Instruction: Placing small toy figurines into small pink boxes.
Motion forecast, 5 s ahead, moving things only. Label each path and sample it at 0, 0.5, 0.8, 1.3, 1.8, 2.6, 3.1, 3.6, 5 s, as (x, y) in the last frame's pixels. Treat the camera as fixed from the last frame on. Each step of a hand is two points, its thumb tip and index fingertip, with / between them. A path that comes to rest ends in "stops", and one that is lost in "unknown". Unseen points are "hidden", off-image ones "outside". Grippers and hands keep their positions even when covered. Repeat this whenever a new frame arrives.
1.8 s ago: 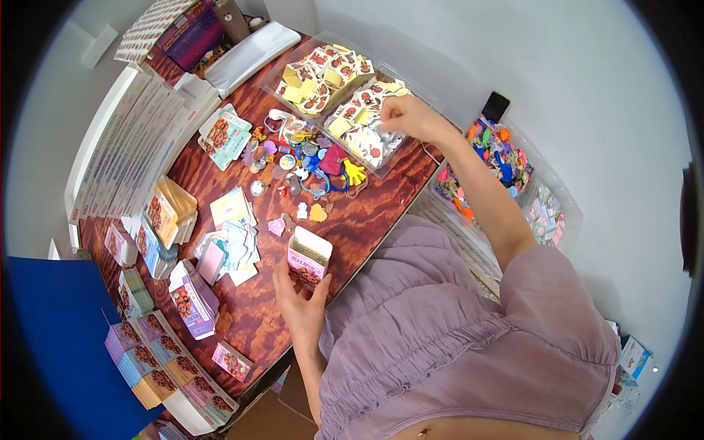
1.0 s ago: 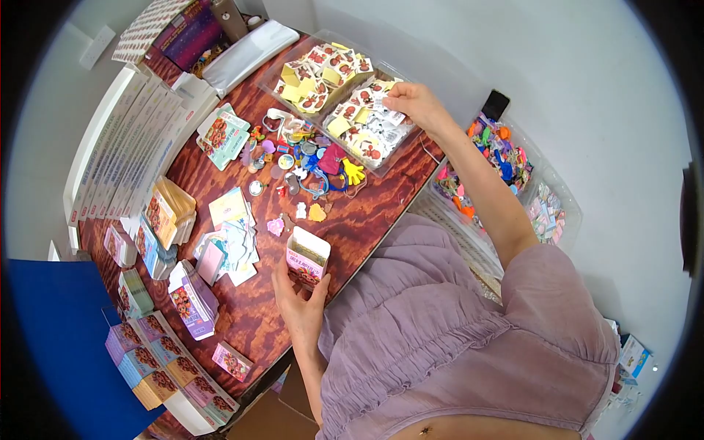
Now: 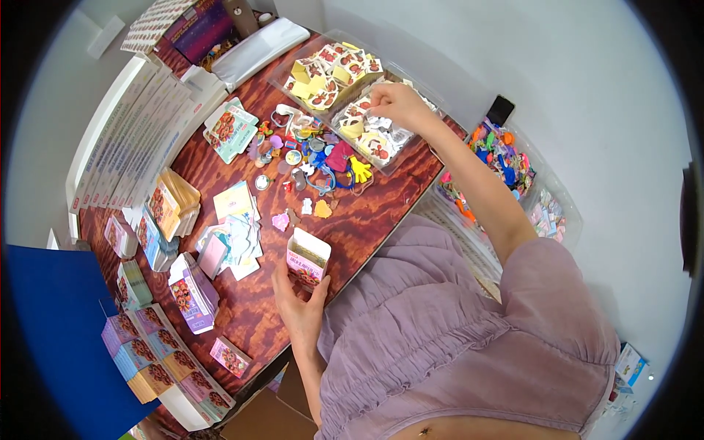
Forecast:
pink cartoon box: (307, 261) (318, 247) (337, 221) (386, 159) (393, 160) (376, 157) (323, 221) (274, 258) (318, 289)
small white cartoon sticker: (368, 112) (376, 103) (372, 96) (364, 98) (367, 96) (385, 104) (325, 199) hidden hidden
left hand: (325, 280)/(288, 257) (333, 268)/(295, 241) (347, 248)/(313, 211) (386, 192)/(363, 138) (386, 191)/(371, 135) (375, 187)/(351, 140) (330, 238)/(296, 209) (308, 253)/(263, 249) (320, 294)/(283, 271)
right hand: (373, 113)/(375, 107) (381, 99)/(379, 96) (379, 99)/(379, 95) (372, 98)/(374, 95) (373, 97)/(376, 94) (388, 103)/(389, 98) (336, 191)/(334, 184) (288, 241)/(280, 232) (310, 263)/(306, 258)

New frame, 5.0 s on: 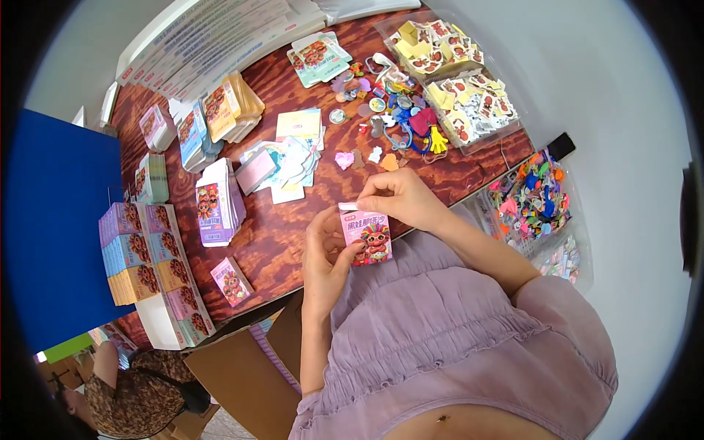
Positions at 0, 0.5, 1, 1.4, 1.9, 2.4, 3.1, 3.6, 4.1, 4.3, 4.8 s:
pink cartoon box: (366, 235) (364, 236) (361, 241) (358, 234) (301, 246) (209, 283) stops
thick stack of flat pink boxes: (157, 128) (157, 128) (157, 128) (157, 128) (157, 128) (157, 128) (162, 125) (153, 135) (336, 202) (330, 196) (344, 221)
left hand: (358, 244)/(331, 207) (355, 247)/(328, 206) (353, 247)/(324, 209) (349, 239)/(326, 201) (325, 252)/(264, 228) (232, 279)/(188, 274) (174, 120)/(141, 122) (158, 143)/(124, 128) (325, 211)/(300, 186) (326, 203)/(311, 185) (339, 214)/(326, 195)
right hand: (362, 208)/(359, 203) (361, 203)/(366, 206) (362, 214)/(366, 210) (374, 209)/(362, 201) (317, 226)/(308, 219) (340, 222)/(333, 224) (352, 234)/(344, 231) (340, 223)/(328, 209) (339, 194)/(330, 161) (356, 176)/(353, 138) (369, 220)/(366, 212)

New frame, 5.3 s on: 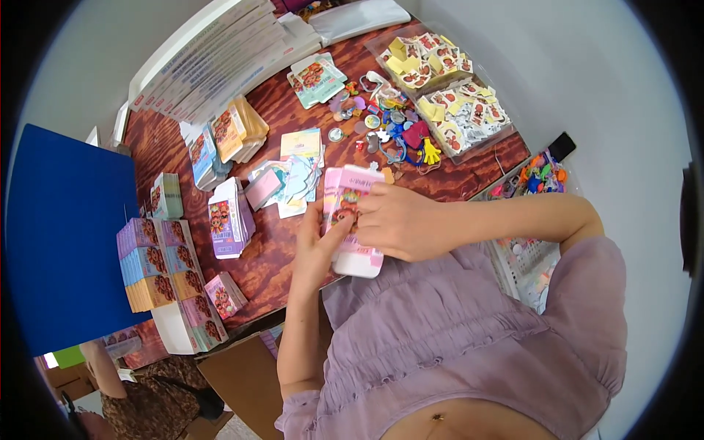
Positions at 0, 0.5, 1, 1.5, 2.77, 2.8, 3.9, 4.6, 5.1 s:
thick stack of flat pink boxes: (353, 220) (334, 188) (343, 187) (288, 268) (314, 228) (314, 228) (283, 110) (280, 186) (281, 200)
left hand: (349, 220)/(339, 202) (320, 187)/(320, 184) (316, 189)/(326, 178) (266, 247)/(294, 230) (315, 217)/(360, 196) (316, 219)/(360, 197) (267, 111)/(275, 105) (260, 189)/(274, 166) (264, 201)/(273, 179)
right hand: (375, 248)/(371, 244) (373, 270)/(376, 265) (399, 243)/(384, 232) (386, 151)/(391, 149) (328, 199)/(302, 189) (328, 199)/(302, 188) (279, 112)/(276, 83) (281, 178)/(275, 149) (282, 193)/(274, 167)

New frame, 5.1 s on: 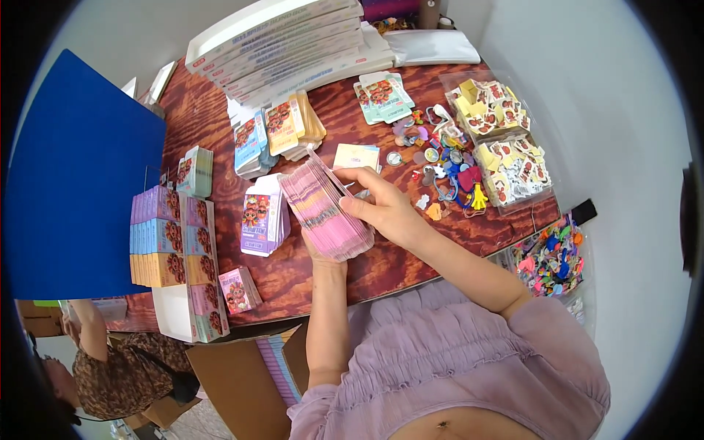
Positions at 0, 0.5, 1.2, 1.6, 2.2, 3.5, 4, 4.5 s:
thick stack of flat pink boxes: (326, 208) (330, 211) (333, 110) (333, 100) (334, 103) stops
thin bunch of flat pink boxes: hidden (357, 178) (362, 99) (358, 91) (363, 92) (309, 262) (321, 265) (312, 271)
pink cartoon box: hidden hidden hidden hidden hidden hidden (319, 264) (372, 284)
left hand: (305, 204)/(320, 184) (312, 202)/(327, 184) (325, 86)/(315, 91) (328, 77)/(324, 90) (337, 96)/(312, 87) (330, 274)/(287, 261) (345, 278)/(293, 259) (381, 307)/(384, 271)
right hand: (339, 204)/(334, 174) (370, 181)/(362, 162) (367, 99)/(372, 95) (363, 93)/(367, 90) (373, 91)/(376, 84) (363, 122)/(369, 95) (339, 213)/(339, 200) (387, 284)/(387, 274)

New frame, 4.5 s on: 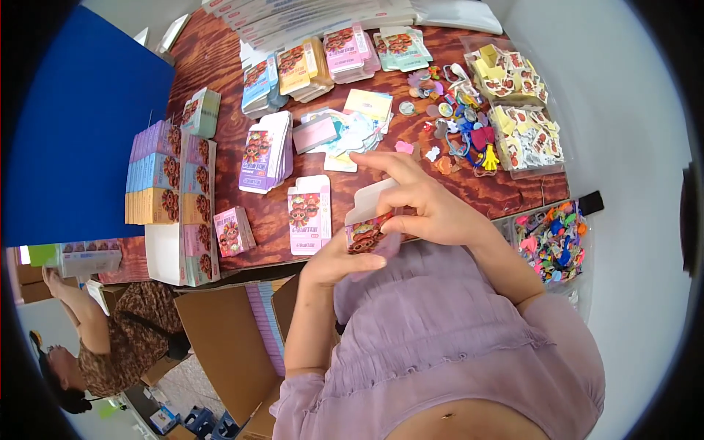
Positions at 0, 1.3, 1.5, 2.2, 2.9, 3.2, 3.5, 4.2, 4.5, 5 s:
pink cartoon box: (372, 229) (409, 222) (402, 220) (405, 233) (395, 205) (347, 190) (362, 187) (358, 195) (360, 205) (354, 213)
yellow picture card: (367, 104) (367, 104) (367, 104) (367, 104) (367, 104) (367, 104) (362, 103) (397, 113) (403, 119) (361, 126)
left hand: (380, 254)/(386, 219) (388, 224)/(375, 197) (380, 219)/(365, 193) (388, 231)/(373, 189) (379, 212)/(363, 173) (377, 213)/(346, 179) (377, 213)/(345, 180) (365, 221)/(346, 185) (365, 226)/(353, 194) (361, 232)/(350, 201)
right hand: (388, 229)/(389, 219) (407, 195)/(402, 162) (407, 192)/(408, 173) (408, 207)/(408, 201) (417, 185)/(406, 172) (383, 185)/(379, 188) (373, 117)/(384, 101) (413, 108)/(418, 108) (417, 109)/(420, 113) (372, 125)/(378, 119)

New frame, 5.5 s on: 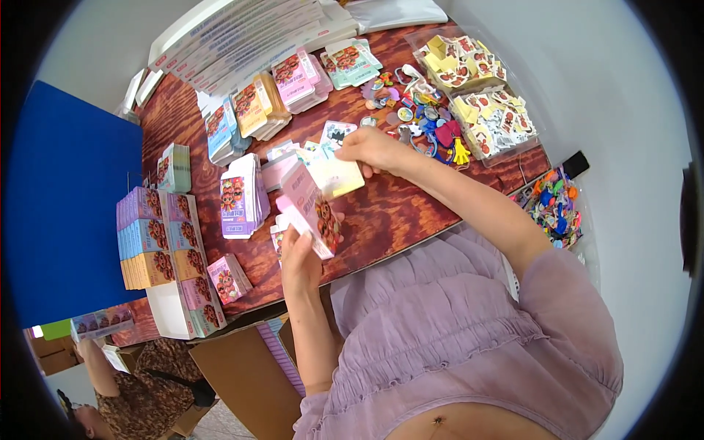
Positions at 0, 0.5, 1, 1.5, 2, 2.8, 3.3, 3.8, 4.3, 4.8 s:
pink cartoon box: (310, 211) (303, 205) (301, 227) (317, 230) (315, 229) (338, 221) (324, 215) (341, 217) (349, 215) (348, 213)
yellow picture card: (334, 173) (342, 189) (343, 179) (341, 196) (341, 227) (359, 202) (337, 200) (352, 205) stops
light blue loop trinket: hidden hidden hidden (429, 144) (429, 144) (429, 144) (425, 143) (422, 142) (419, 141) (422, 117)
left hand: (308, 230)/(310, 201) (273, 214)/(305, 193) (307, 250)/(298, 215) (334, 244)/(298, 219) (326, 241)/(286, 219) (341, 242)/(313, 209) (340, 235)/(308, 206) (352, 241)/(320, 209) (359, 241)/(327, 206) (361, 237)/(329, 207)
right hand: (335, 154)/(346, 165) (362, 188)/(346, 192) (353, 164)/(363, 162) (351, 186)/(372, 181) (357, 233)/(371, 223) (357, 211)/(370, 199) (399, 160)/(399, 149) (414, 131)/(411, 124) (434, 155)/(434, 152) (428, 122)/(429, 123)

